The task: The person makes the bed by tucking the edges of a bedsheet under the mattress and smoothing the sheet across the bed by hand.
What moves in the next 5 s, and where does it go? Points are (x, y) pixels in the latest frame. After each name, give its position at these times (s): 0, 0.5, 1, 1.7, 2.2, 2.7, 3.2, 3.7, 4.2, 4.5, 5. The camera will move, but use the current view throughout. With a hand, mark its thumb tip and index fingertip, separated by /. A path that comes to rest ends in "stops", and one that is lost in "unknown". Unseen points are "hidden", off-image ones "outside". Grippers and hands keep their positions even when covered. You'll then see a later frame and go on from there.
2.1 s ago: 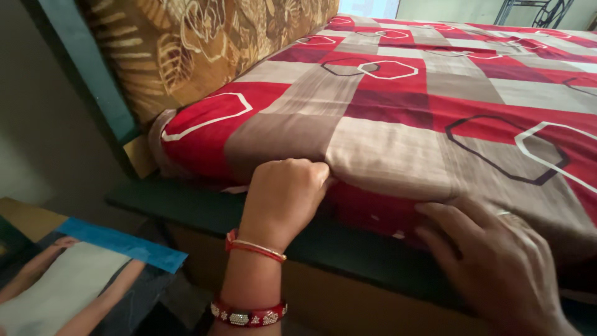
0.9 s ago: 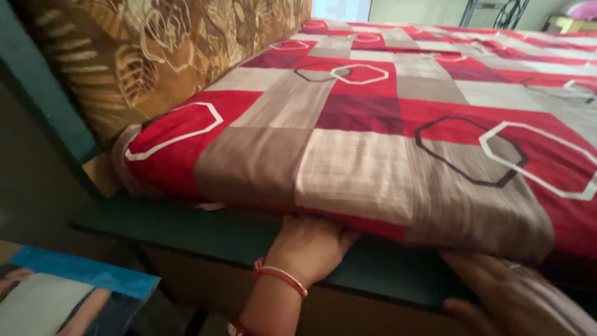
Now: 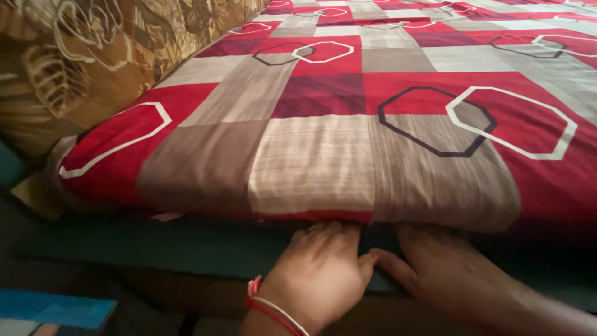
red and beige checkered bedsheet: (354, 112) (380, 103) (464, 98) (508, 102) (543, 103) (530, 100) (509, 80) (576, 74) (590, 67) (557, 71) (528, 79)
left hand: (375, 255)/(353, 240) (360, 260)/(355, 238) (392, 273)/(375, 228) (421, 283)/(409, 243) (587, 304)/(558, 248) (579, 312)/(549, 242) outside/(573, 272) (500, 197)/(469, 127) (492, 198)/(469, 131) (500, 201)/(474, 133) (501, 200)/(469, 135)
right hand: (378, 260)/(398, 237) (375, 250)/(370, 234) (422, 289)/(412, 255) (560, 286)/(561, 256) outside outside outside outside outside outside outside

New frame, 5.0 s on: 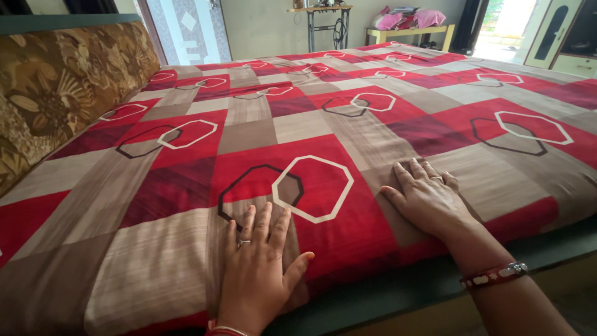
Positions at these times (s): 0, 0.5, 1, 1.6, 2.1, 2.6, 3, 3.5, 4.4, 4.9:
red and beige checkered bedsheet: (322, 154) (321, 155) (318, 154) (315, 150) (313, 150) (301, 155) (274, 165) (266, 159) (184, 174) (203, 127)
left hand: (311, 254)/(283, 208) (311, 254)/(284, 208) (311, 253)/(282, 209) (310, 253)/(282, 209) (311, 253)/(281, 208) (298, 239)/(278, 205) (228, 218)/(201, 195) (182, 215)/(153, 193) (142, 205)/(105, 184) (142, 205)/(108, 185)
right hand: (385, 190)/(400, 163) (379, 190)/(393, 163) (379, 190)/(393, 164) (379, 189)/(392, 164) (355, 196)/(368, 166) (303, 235)/(291, 200) (260, 230)/(266, 186) (227, 240)/(221, 196) (215, 242)/(202, 187) (142, 210)/(153, 165)

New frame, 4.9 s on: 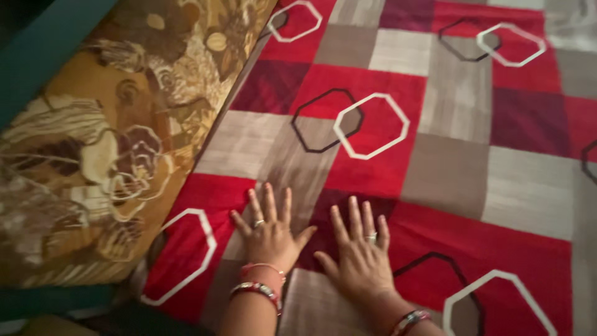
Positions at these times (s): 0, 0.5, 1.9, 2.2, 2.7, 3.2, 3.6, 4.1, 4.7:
red and beige checkered bedsheet: (401, 163) (374, 124) (377, 90) (371, 65) (360, 25) (379, 32) (407, 23) (410, 73) (464, 128)
left hand: (313, 229)/(286, 187) (300, 238)/(290, 183) (280, 104)/(250, 70) (280, 101)/(252, 69) (275, 100)/(251, 65) (271, 93)/(248, 61) (271, 94)/(252, 62) (282, 99)/(255, 63) (325, 159)/(309, 122)
right hand: (316, 254)/(335, 202) (318, 248)/(336, 199) (366, 108)/(405, 93) (312, 74)/(343, 54) (248, 59)/(261, 34) (257, 75)/(253, 51) (285, 114)/(297, 82) (284, 113)/(296, 86) (402, 200)/(419, 165)

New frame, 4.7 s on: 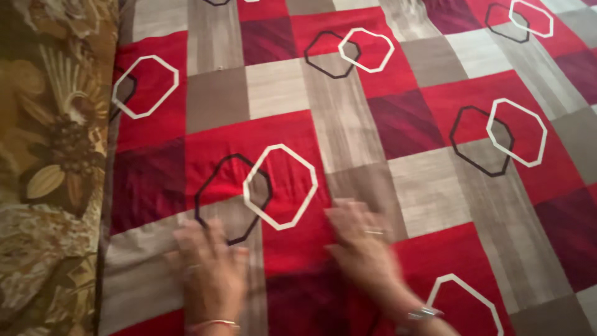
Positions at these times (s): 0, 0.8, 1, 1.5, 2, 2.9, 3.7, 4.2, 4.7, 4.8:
red and beige checkered bedsheet: (354, 163) (368, 158) (356, 162) (314, 167) (245, 134) (228, 133) (337, 193) (424, 186) (542, 192) (540, 199)
left hand: (243, 245)/(207, 219) (377, 254)/(348, 211) (374, 258)/(343, 213) (237, 226)/(208, 193) (166, 206)/(116, 178) (156, 206)/(113, 177) (174, 211)/(136, 186) (446, 275)/(424, 223) (497, 277)/(482, 233) (492, 278)/(477, 234)
right hand: (330, 247)/(332, 209) (508, 255)/(540, 243) (498, 251)/(532, 243) (261, 234)/(273, 191) (176, 178)/(194, 137) (149, 189)/(148, 154) outside (507, 279)/(543, 260) (542, 272)/(569, 241) (569, 268)/(595, 239)

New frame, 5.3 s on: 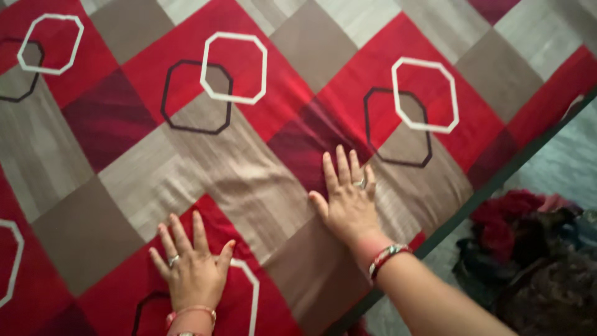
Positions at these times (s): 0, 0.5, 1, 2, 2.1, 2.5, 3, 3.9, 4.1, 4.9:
red and beige checkered bedsheet: (252, 140) (294, 97) (364, 67) (443, 30) (449, 22) outside (488, 0) outside outside outside
left hand: (233, 243)/(193, 213) (287, 177)/(260, 147) (435, 88)/(403, 54) (439, 75)/(410, 46) (440, 75)/(411, 45) (466, 27)/(429, 7) outside outside outside outside
right hand: (311, 194)/(328, 154) (303, 153)/(308, 111) (500, 69)/(524, 42) (526, 30)/outside (517, 22)/outside outside outside outside outside outside/(558, 2)

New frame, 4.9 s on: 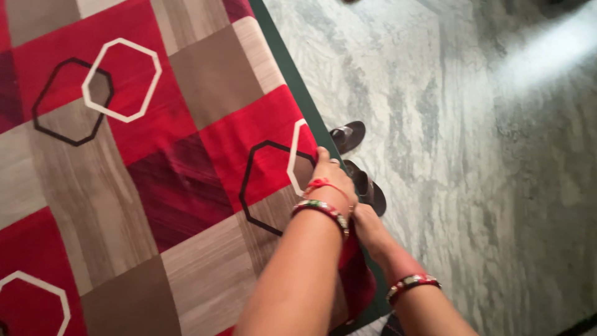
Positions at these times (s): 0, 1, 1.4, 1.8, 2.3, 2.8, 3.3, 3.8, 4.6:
red and beige checkered bedsheet: (159, 177) (98, 156) (143, 148) (143, 136) (88, 100) (89, 80) (96, 96) (96, 80) outside
left hand: (350, 193)/(338, 188) (228, 145)/(190, 127) (256, 112)/(214, 103) (258, 110)/(223, 93) (256, 108)/(219, 92) (232, 61)/(199, 44) (215, 33)/(170, 19) (217, 19)/(168, 6) outside
right hand: (350, 203)/(339, 207) (244, 181)/(232, 137) (260, 107)/(249, 63) (265, 103)/(276, 43) (266, 88)/(271, 90) (214, 49)/(200, 1) (187, 2)/outside outside outside

